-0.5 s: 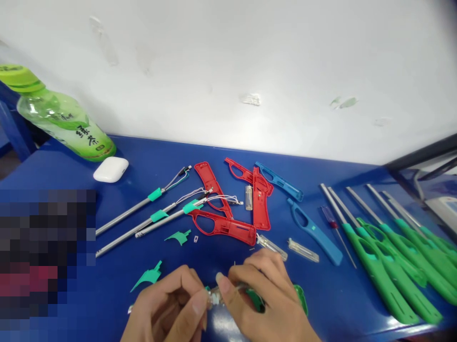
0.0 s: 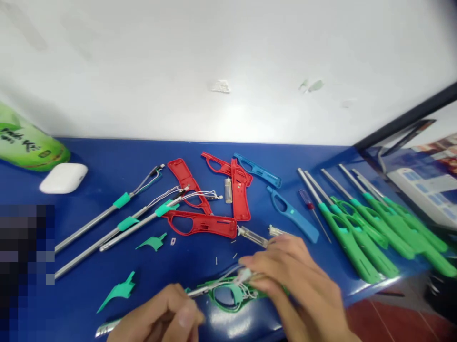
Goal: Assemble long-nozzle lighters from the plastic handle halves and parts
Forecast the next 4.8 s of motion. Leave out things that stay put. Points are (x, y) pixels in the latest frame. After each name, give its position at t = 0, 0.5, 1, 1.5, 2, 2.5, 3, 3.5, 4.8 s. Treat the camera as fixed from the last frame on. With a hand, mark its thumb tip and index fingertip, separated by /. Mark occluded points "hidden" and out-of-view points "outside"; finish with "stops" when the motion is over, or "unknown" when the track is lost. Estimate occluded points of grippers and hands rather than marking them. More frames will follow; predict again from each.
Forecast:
green lighter handle half with long metal nozzle: (236, 290) (244, 287) (243, 288) (242, 288) (243, 287) (245, 286) (245, 287) (246, 287) (249, 289)
clear gas canister: (248, 275) (285, 266) (264, 273) (267, 275) stops
right hand: (264, 269)/(244, 267) (281, 273)/(270, 260) (272, 276)/(259, 267) (270, 275)/(260, 267) (268, 276)/(260, 268) (269, 276)/(260, 267) (269, 276)/(261, 268) stops

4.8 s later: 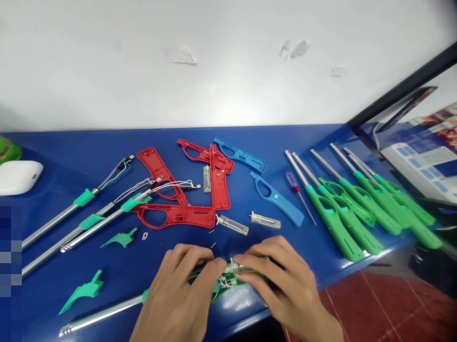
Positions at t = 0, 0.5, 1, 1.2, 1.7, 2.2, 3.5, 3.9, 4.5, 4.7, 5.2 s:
left hand: (205, 272)/(224, 264) (203, 274)/(225, 266) (205, 275)/(225, 266) (209, 273)/(223, 272) (207, 276)/(224, 269) (205, 288)/(224, 270) (208, 275)/(225, 266) unknown
right hand: (245, 267)/(236, 261) (243, 272)/(236, 261) (247, 268)/(238, 262) (247, 269)/(239, 266) (248, 267)/(239, 269) (249, 268)/(236, 267) (245, 271)/(236, 261) (245, 272)/(234, 262) (258, 268)/(232, 261) (257, 269)/(235, 260) (253, 271)/(235, 263)

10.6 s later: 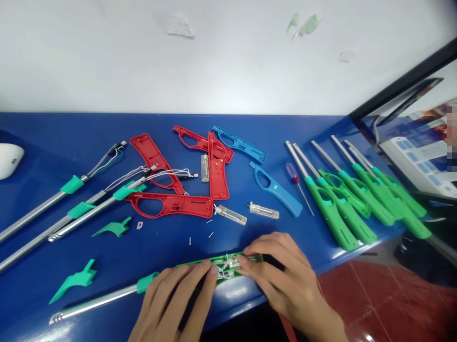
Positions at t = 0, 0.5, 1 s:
green lighter handle half with long metal nozzle: (221, 269) (222, 270) (207, 274)
right hand: (249, 260)/(240, 263) (249, 273)/(241, 265) (251, 267)/(239, 269)

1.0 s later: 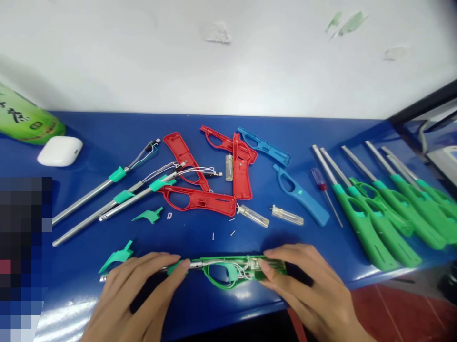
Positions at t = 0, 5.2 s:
green lighter handle half with long metal nozzle: (228, 269) (219, 261)
left hand: (158, 287)/(187, 267) (172, 279)/(206, 262)
right hand: (272, 269)/(260, 269) (261, 282)/(253, 251)

